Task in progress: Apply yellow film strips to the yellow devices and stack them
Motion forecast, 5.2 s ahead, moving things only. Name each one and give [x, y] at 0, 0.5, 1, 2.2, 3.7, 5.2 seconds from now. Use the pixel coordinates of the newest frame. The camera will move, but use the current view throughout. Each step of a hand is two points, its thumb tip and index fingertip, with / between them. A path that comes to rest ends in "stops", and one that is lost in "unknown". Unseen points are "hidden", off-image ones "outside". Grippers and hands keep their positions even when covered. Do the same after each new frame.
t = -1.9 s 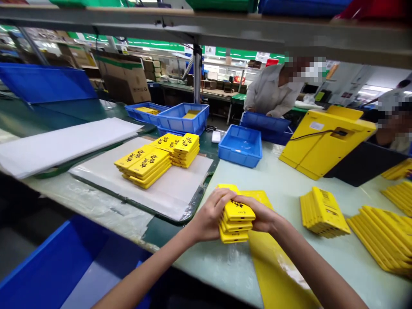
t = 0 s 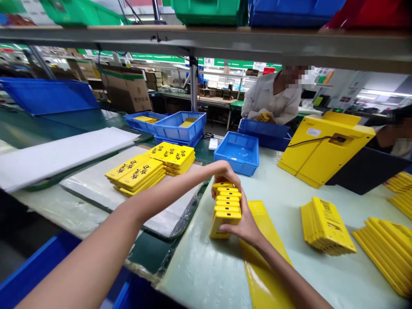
yellow film backing sheet: [265, 257] [265, 257] [265, 257] [286, 269] [268, 266] [268, 266]
left hand: [247, 160]/[245, 162] [218, 192]/[224, 184] [234, 231]/[218, 184] stops
right hand: [218, 230]/[236, 186] [217, 228]/[234, 185] [254, 225]/[255, 212] [261, 240]/[265, 240] [231, 183]/[233, 188] [235, 180]/[241, 183]

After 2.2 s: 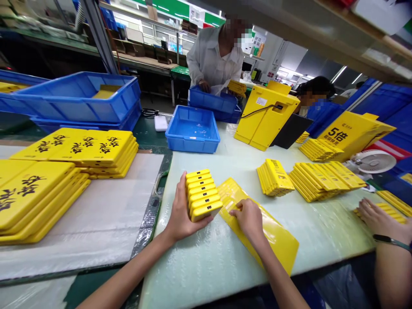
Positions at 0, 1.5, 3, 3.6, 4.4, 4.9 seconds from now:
yellow film backing sheet: [261, 227] [247, 232] [247, 232] [247, 232] [255, 230] [248, 234]
right hand: [233, 211]/[236, 209] [197, 169]/[202, 174] [202, 164]/[208, 166] [234, 176]/[230, 178] [231, 191]/[231, 190] [235, 177]/[238, 181]

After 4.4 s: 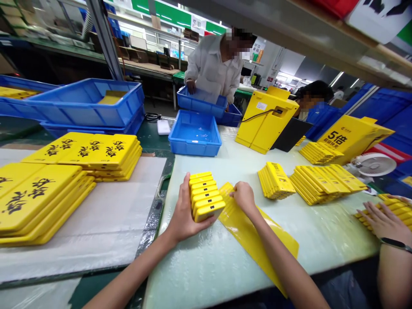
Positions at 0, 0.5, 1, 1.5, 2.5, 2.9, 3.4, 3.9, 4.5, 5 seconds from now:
yellow film strip: hidden [235, 183] [216, 202] [215, 198] [212, 199] [212, 197] [213, 198] [220, 183] [205, 192] hidden
right hand: [233, 194]/[233, 193] [238, 180]/[240, 184] [205, 181]/[213, 185] [205, 180]/[212, 183] [200, 182]/[208, 185] [201, 181]/[208, 184] [204, 182]/[208, 186] [218, 176]/[221, 171] [206, 186]/[206, 182] [208, 187]/[209, 168]

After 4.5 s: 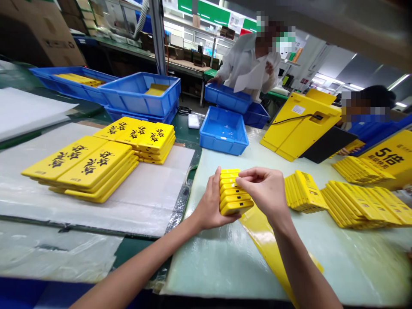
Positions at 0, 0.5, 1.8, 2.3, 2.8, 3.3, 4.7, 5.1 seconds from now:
yellow film backing sheet: [270, 245] [270, 245] [270, 245] [283, 239] [283, 239] [279, 247] stops
yellow film strip: hidden hidden hidden hidden hidden [256, 208] [240, 192] [235, 197]
right hand: [238, 180]/[238, 177] [238, 182]/[239, 164] [258, 189]/[253, 189] [249, 211]/[251, 212] [249, 211]/[249, 214] [262, 199]/[262, 202] [250, 184]/[253, 182] [241, 191]/[243, 190]

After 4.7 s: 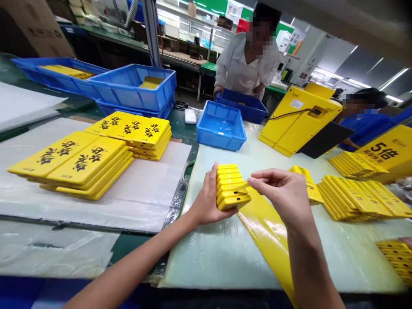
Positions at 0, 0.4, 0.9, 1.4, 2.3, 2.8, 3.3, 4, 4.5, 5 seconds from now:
right hand: [247, 180]/[250, 177] [237, 187]/[239, 186] [242, 182]/[239, 171] [249, 205]/[246, 199] [248, 205]/[246, 201] [264, 193]/[263, 188] [241, 195]/[244, 189] [233, 194]/[239, 195] [235, 188]/[238, 193] [239, 178]/[240, 185]

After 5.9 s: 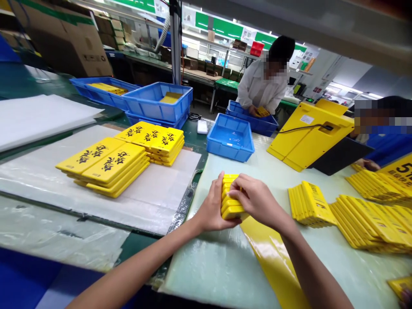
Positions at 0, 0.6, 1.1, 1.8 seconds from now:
right hand: [236, 188]/[236, 193] [255, 170]/[255, 175] [250, 167]/[247, 171] [235, 137]/[237, 133]

